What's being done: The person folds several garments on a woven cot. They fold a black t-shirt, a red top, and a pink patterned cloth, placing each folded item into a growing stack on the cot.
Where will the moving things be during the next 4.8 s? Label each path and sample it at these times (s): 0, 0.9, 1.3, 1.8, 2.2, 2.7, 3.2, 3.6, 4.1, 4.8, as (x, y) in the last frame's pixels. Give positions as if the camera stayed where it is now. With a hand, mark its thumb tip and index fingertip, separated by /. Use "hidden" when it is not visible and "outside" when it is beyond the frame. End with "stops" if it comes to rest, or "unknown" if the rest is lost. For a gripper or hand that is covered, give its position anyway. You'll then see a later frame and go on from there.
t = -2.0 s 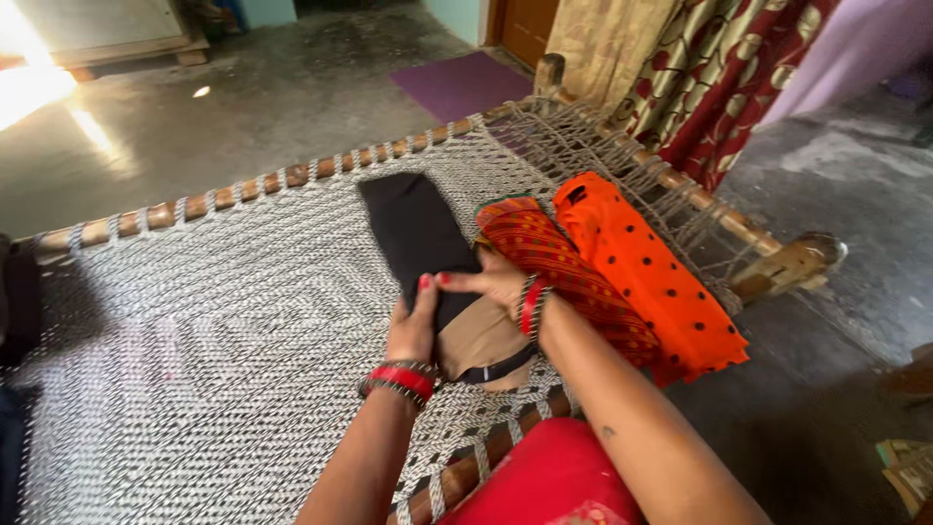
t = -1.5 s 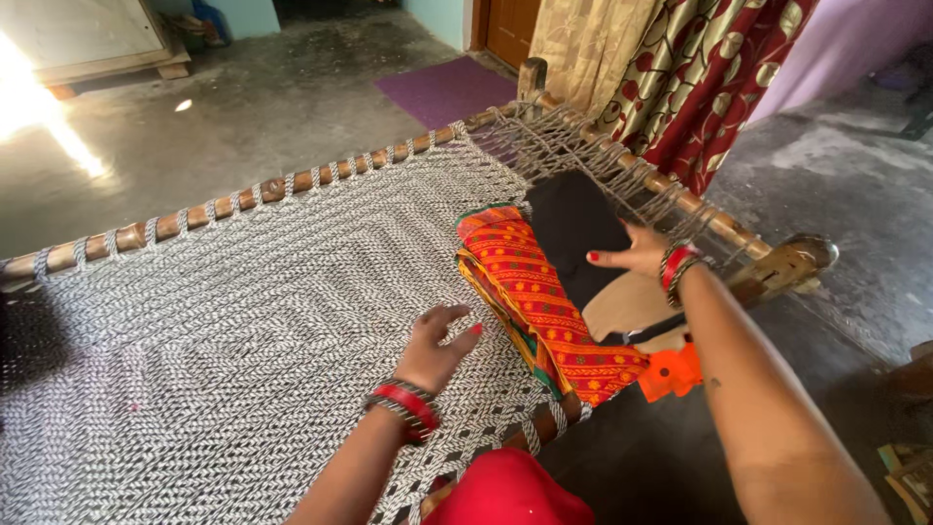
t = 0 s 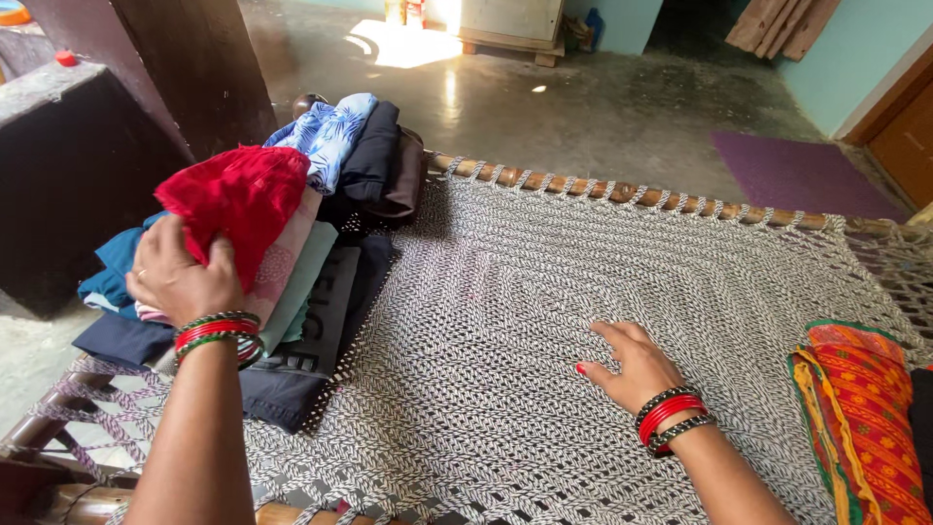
red blouse with gold trim: (241, 201) (547, 366) (558, 374) (560, 375) (569, 373) (599, 355) (604, 351) (608, 355) (613, 353) (618, 307)
left hand: (220, 240)/(186, 227) (587, 347)/(586, 340) (580, 341)/(577, 335) (578, 342)/(577, 333) (563, 350)/(574, 287) (512, 302)/(518, 278) (552, 357)/(538, 270) (518, 395)/(470, 374) (501, 389)/(482, 341) (431, 233)/(413, 174)
right hand: (583, 366)/(593, 325) (592, 335)/(575, 324) (597, 332)/(583, 331) (609, 323)/(599, 318) (610, 345)/(598, 318) (725, 294)/(727, 278) (706, 289)/(710, 277) (741, 289)/(745, 278) (759, 285)/(762, 277) (910, 280)/(918, 269)

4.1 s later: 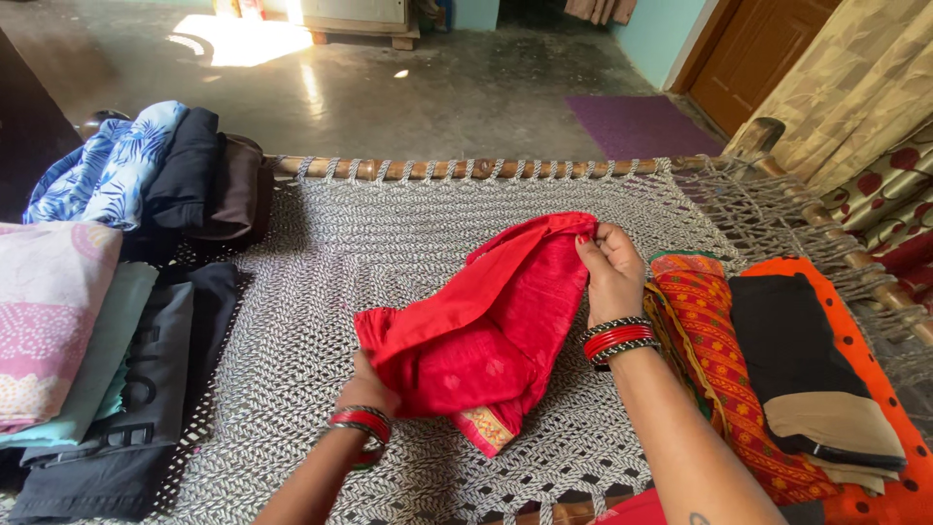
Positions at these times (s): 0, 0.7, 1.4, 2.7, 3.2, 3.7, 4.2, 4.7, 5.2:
red blouse with gold trim: (481, 330) (445, 292) (431, 168) (446, 417) (436, 422) (434, 422) (441, 406) (445, 410) (449, 420)
left hand: (388, 394)/(360, 350) (218, 259)/(181, 194) (76, 194)/outside (300, 325)/(272, 325) (307, 309)/(304, 303) (385, 396)/(391, 379) (356, 426)/(359, 393) (277, 373)/(243, 362) (306, 464)/(301, 457)
right hand: (583, 238)/(584, 230) (678, 211)/(681, 200) (733, 175)/(759, 153) (551, 320)/(549, 287) (539, 374)/(532, 361) (565, 362)/(564, 347) (589, 363)/(598, 360) (578, 327)/(603, 308) (604, 393)/(606, 378)

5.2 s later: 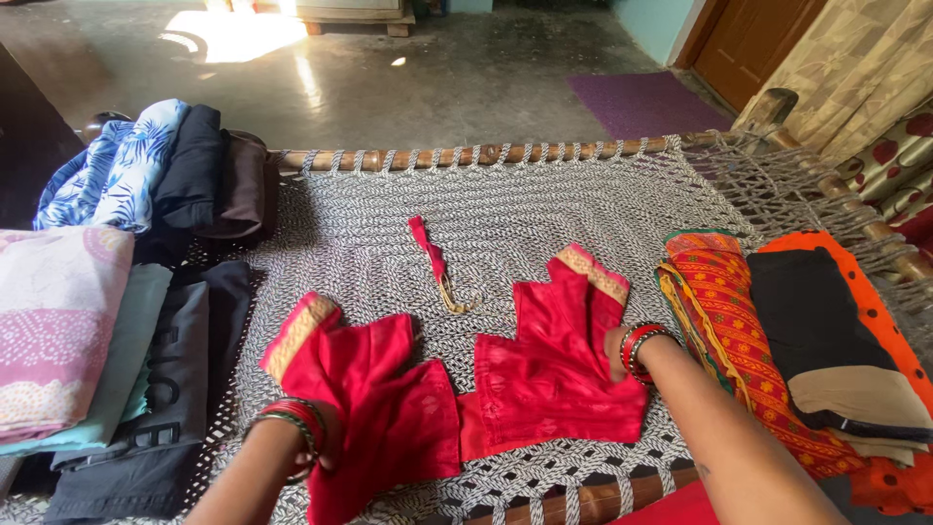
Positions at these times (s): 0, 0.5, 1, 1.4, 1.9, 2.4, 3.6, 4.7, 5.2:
red blouse with gold trim: (466, 411) (467, 415) (466, 414) (458, 408) (463, 421) (454, 409) (377, 321) (367, 311) (397, 333)
left hand: (328, 459)/(323, 453) (380, 343)/(372, 312) (391, 348)/(380, 333) (399, 329)/(397, 302) (432, 315)/(439, 276) (439, 309)/(436, 276) (269, 190)/(261, 197) (246, 183)/(232, 191) (275, 240)/(270, 209)
right hand: (622, 380)/(623, 365) (529, 293)/(523, 267) (527, 302)/(527, 284) (503, 293)/(510, 294) (462, 296)/(456, 293) (462, 288)/(448, 280) (451, 330)/(463, 314) (469, 309)/(465, 303) (581, 211)/(568, 218)

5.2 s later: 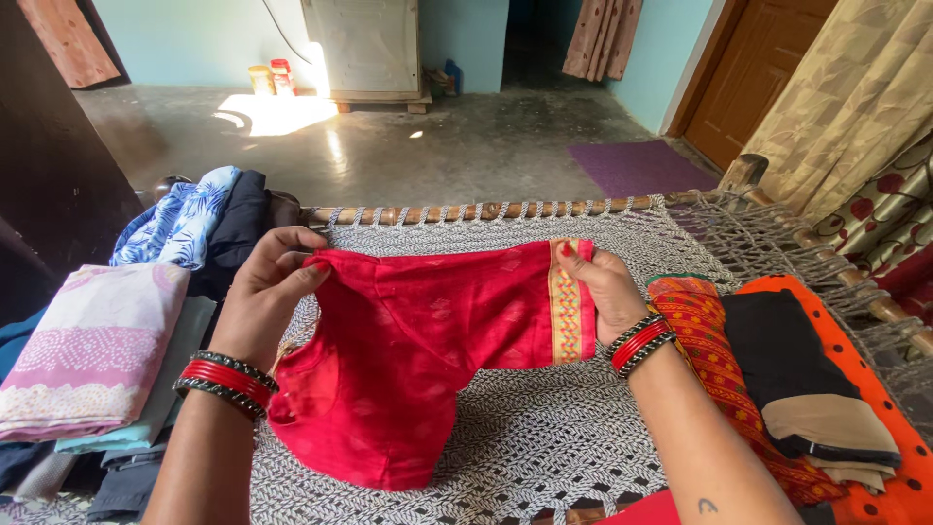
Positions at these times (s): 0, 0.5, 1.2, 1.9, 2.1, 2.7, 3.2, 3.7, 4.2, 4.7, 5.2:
red blouse with gold trim: (411, 347) (417, 340) (411, 358) (448, 221) (442, 307) (439, 341) (439, 343) (428, 359) (429, 355) (425, 354) (426, 348)
left hand: (320, 269)/(318, 246) (332, 282)/(339, 271) (311, 324)/(321, 321) (381, 255)/(377, 241) (396, 352)/(397, 343) (507, 411)/(480, 343) (471, 361)/(475, 364) (429, 357)/(361, 325) (444, 429)/(383, 378) (454, 443)/(438, 405) (431, 437)/(431, 425)
right hand: (561, 250)/(552, 257) (587, 252)/(578, 254) (597, 264)/(584, 234) (589, 260)/(578, 249) (567, 333)/(555, 331) (510, 371)/(502, 369) (523, 367)/(522, 354) (468, 329)/(465, 318) (476, 345)/(465, 315) (470, 381)/(452, 363) (468, 439)/(441, 399)

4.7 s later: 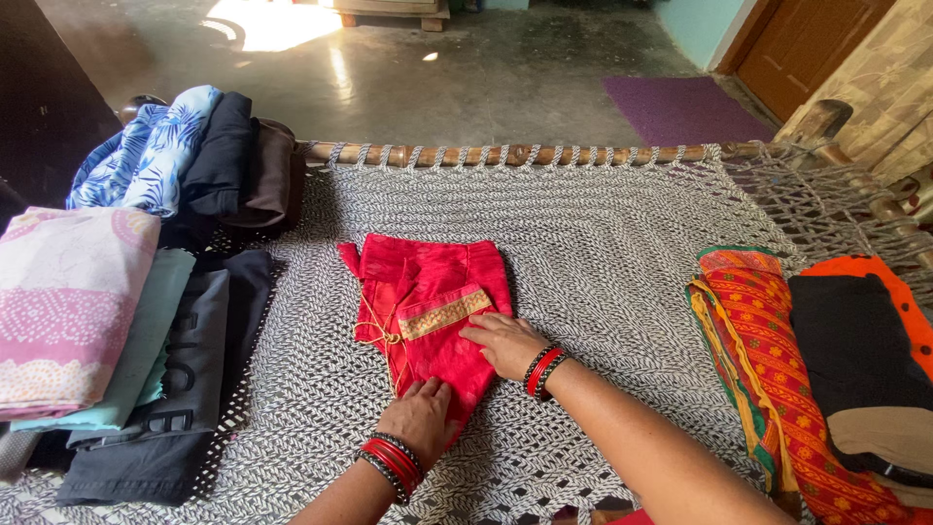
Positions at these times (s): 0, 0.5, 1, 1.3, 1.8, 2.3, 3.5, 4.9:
red blouse with gold trim: (434, 321) (436, 314) (436, 331) (426, 333) (433, 331) (434, 335) (433, 329) (436, 342)
left hand: (463, 423)/(446, 378) (437, 411)/(437, 397) (452, 420)/(449, 401) (411, 403)/(413, 364) (432, 359)/(407, 342) (421, 360)/(406, 358) (430, 398)/(438, 373) (451, 419)/(457, 362)
right hand: (483, 351)/(464, 330) (479, 418)/(450, 373) (464, 427)/(461, 405) (455, 395)/(462, 368) (459, 375)/(467, 377) (463, 395)/(467, 383) (465, 436)/(455, 386) (474, 372)/(480, 358)

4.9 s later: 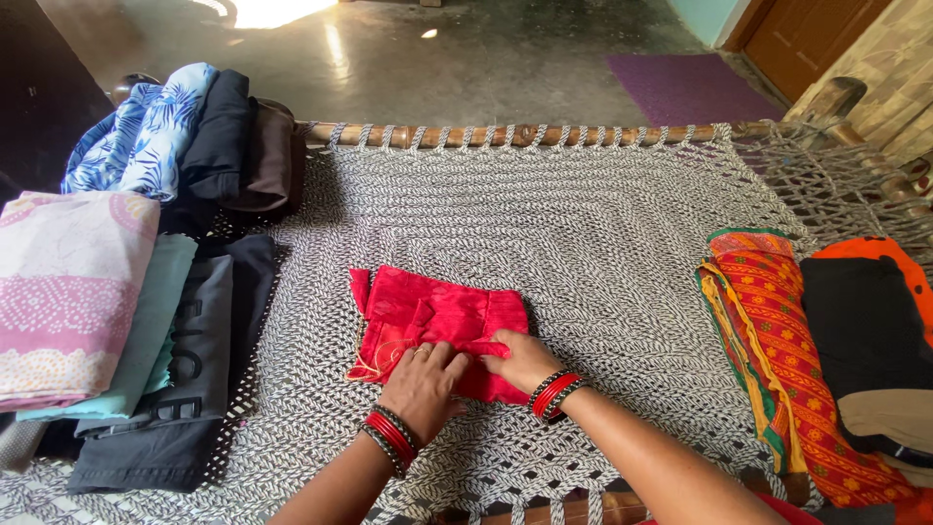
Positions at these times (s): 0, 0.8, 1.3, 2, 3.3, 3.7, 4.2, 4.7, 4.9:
red blouse with gold trim: (445, 330) (441, 320) (458, 334) (460, 332) (746, 187) (918, 329) (906, 310) (891, 323) (889, 328)
left hand: (461, 407)/(467, 350) (445, 376)/(447, 335) (463, 380)/(463, 338) (466, 402)/(476, 329) (491, 330)/(495, 320) (481, 344)/(488, 342) (473, 354)/(478, 358) (455, 344)/(461, 347) (469, 333)/(475, 332)
right hand: (483, 360)/(488, 345) (482, 370)/(474, 347) (490, 353)/(484, 345) (485, 346)/(501, 348) (765, 224)/(753, 224) outside (868, 307)/(917, 273) (826, 325)/(866, 301) (820, 324)/(864, 298)

